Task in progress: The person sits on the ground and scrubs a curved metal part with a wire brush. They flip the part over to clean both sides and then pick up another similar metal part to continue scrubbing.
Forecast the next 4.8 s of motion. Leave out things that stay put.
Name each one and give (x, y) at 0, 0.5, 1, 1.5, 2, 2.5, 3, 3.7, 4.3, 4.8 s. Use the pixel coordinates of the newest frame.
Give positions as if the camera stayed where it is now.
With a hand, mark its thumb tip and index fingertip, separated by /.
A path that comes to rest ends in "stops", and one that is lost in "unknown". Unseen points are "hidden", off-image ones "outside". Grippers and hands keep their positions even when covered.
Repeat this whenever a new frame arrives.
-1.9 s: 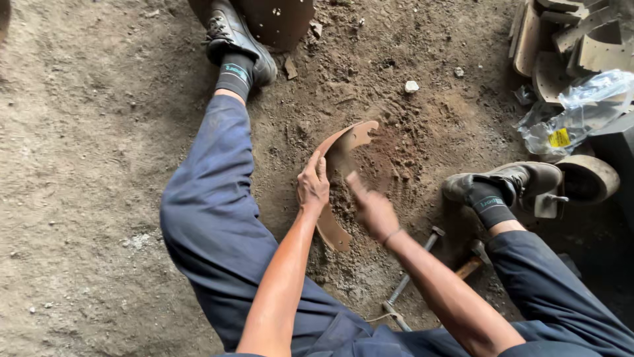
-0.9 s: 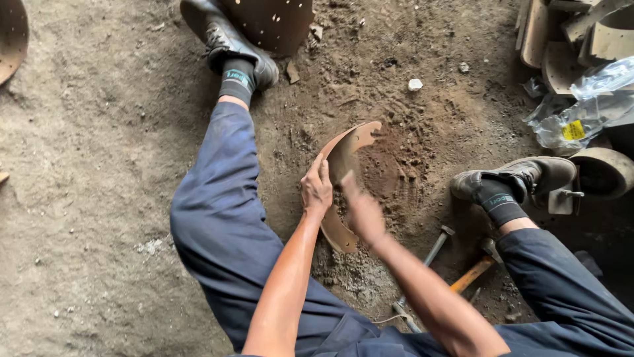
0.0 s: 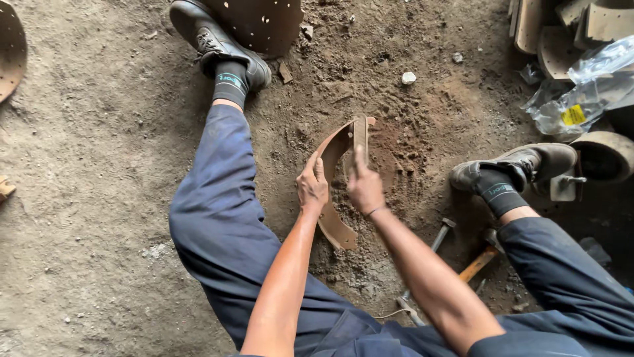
wire brush: (361, 152) (348, 168) (337, 179) (339, 177) (344, 172) (355, 161) (371, 147) (370, 148) (368, 153) (372, 154)
right hand: (353, 168)/(359, 144) (345, 196)/(345, 165) (343, 207)/(339, 177) (344, 201)/(342, 172) (346, 190)/(343, 192) (353, 188)/(355, 157) (374, 161)/(387, 148) (368, 160)/(361, 177) (369, 169)/(363, 191) (378, 166)/(370, 186)

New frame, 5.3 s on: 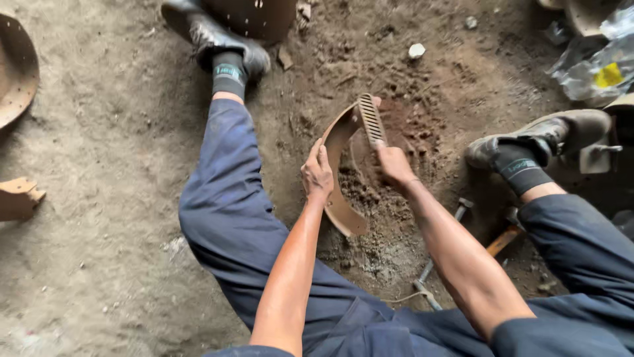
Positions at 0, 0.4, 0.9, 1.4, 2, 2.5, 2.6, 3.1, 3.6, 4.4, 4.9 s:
wire brush: (373, 127) (380, 148) (384, 142) (371, 155) (355, 153) (357, 153) (351, 191) (351, 192) (349, 185) (373, 233) (369, 131)
right hand: (380, 144)/(377, 165) (385, 164)/(387, 185) (388, 157)/(390, 182) (383, 167)/(392, 191) (365, 166)/(370, 186) (364, 162)/(370, 184) (359, 194)/(371, 215) (363, 197)/(371, 215) (358, 192)/(367, 211) (389, 241)/(400, 246) (382, 134)/(389, 149)

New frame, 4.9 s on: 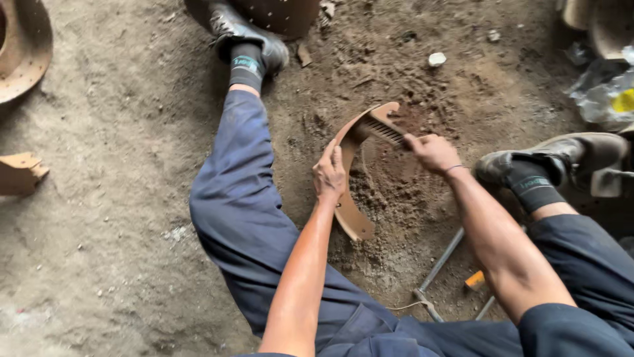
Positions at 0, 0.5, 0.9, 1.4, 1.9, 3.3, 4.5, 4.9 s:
rusty curved metal brake shoe: (347, 164) (347, 164) (348, 163) (348, 161) (352, 162) (350, 162) (351, 150) (352, 153)
wire brush: (390, 133) (367, 189) (362, 190) (366, 176) (375, 159) (367, 171) (416, 204) (422, 198)
left hand: (336, 146)/(333, 138) (337, 146)/(335, 139) (337, 146)/(335, 138) (339, 144)/(336, 137) (342, 144)/(339, 137) (339, 145)/(336, 138) (350, 162)/(334, 146) (352, 166)/(335, 154)
right hand: (404, 137)/(408, 154) (382, 193)/(406, 209) (372, 190)/(381, 205) (379, 182)/(389, 204) (388, 169)/(385, 189) (380, 181)/(386, 191) (426, 216)/(437, 226) (426, 223)/(441, 214)

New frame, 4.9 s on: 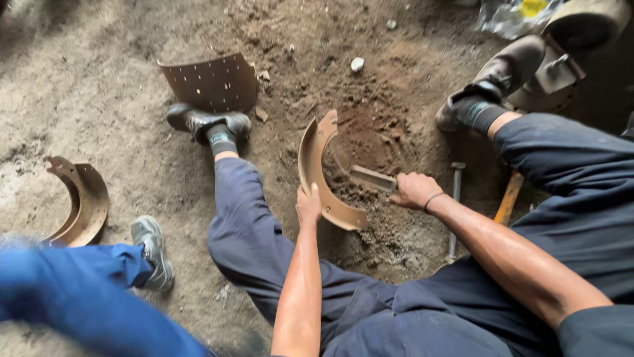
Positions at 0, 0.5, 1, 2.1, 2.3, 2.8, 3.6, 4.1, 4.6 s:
wire brush: (377, 180) (370, 238) (353, 232) (380, 238) (336, 216) (349, 226) (329, 212) (330, 221) (349, 222)
left hand: (314, 184)/(302, 183) (303, 184)/(303, 180) (300, 183)/(301, 175) (303, 184)/(303, 178) (301, 184)/(301, 176) (304, 183)/(304, 176) (303, 185)/(305, 177) (303, 186)/(304, 178) (314, 163)/(294, 150)
right hand: (390, 199)/(403, 186) (395, 258)/(396, 255) (379, 252)/(376, 246) (413, 248)/(404, 245) (357, 237)/(353, 232) (370, 243)/(355, 225) (344, 224)/(335, 207) (339, 232)/(332, 219) (364, 236)/(365, 212)

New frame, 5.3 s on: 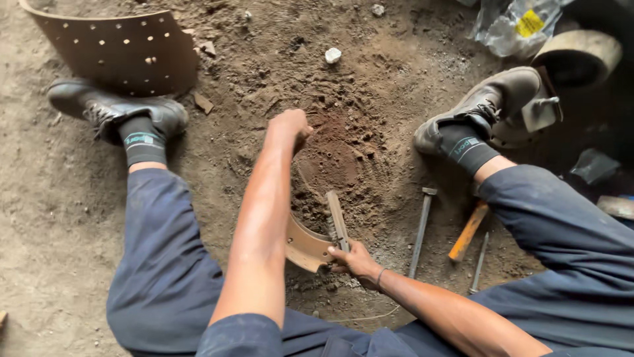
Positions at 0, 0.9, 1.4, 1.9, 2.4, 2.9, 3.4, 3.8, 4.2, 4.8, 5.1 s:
rusty curved metal brake shoe: (287, 203) (295, 161) (293, 145) (297, 137) (295, 147) (275, 199) (277, 176) (281, 180) (285, 180) (281, 184) (281, 185)
wire brush: (339, 224) (390, 63) (391, 149) (370, 166) (374, 162) (358, 162) (323, 182) (311, 207) (310, 200) (322, 182) (311, 203)
left hand: (309, 132)/(300, 137) (208, 180)/(204, 165) (247, 172)/(216, 155) (261, 170)/(231, 156) (275, 180)/(242, 163) (282, 176)/(249, 170) (298, 128)/(264, 96) (306, 154)/(281, 134) (310, 171)/(284, 150) (306, 181)/(277, 167) (307, 167)/(278, 148)
right hand: (331, 250)/(332, 247) (393, 114)/(402, 107) (395, 178)/(409, 170) (373, 189)/(391, 184) (378, 186)/(394, 180) (364, 185)/(380, 180) (335, 192)/(340, 179) (325, 218)/(321, 206) (320, 222)/(319, 214) (316, 204)/(325, 184) (320, 217)/(319, 205)

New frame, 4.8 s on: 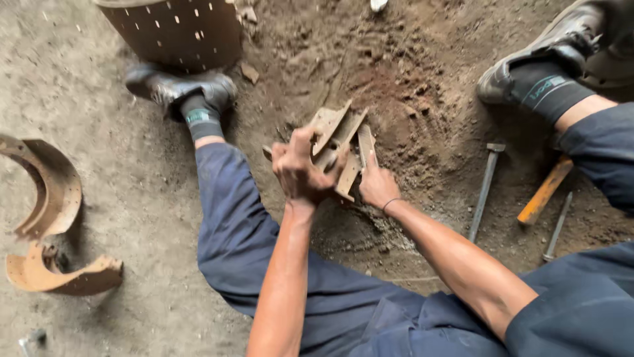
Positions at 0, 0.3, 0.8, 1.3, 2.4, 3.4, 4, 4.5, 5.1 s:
rusty curved metal brake shoe: (322, 151) (322, 152) (319, 127) (313, 111) (315, 115) (315, 116) (313, 114) (313, 113) (317, 118)
wire brush: (368, 151) (357, 172) (368, 159) (374, 136) (377, 139) (376, 150) (374, 164) (373, 165) (373, 169)
left hand: (347, 147)/(317, 133) (348, 132)/(318, 114) (349, 69)/(318, 64) (342, 42)/(314, 37) (349, 39)/(319, 35) (351, 47)/(322, 37) (348, 48)/(318, 42) (349, 49)/(318, 46) (353, 51)/(321, 39)
right hand: (362, 173)/(372, 153) (367, 186)/(366, 175) (374, 168)/(374, 157) (378, 154)/(382, 142) (381, 153)/(381, 148) (379, 162)/(380, 154) (391, 188)/(387, 171) (384, 184)/(383, 169) (385, 188)/(384, 176)

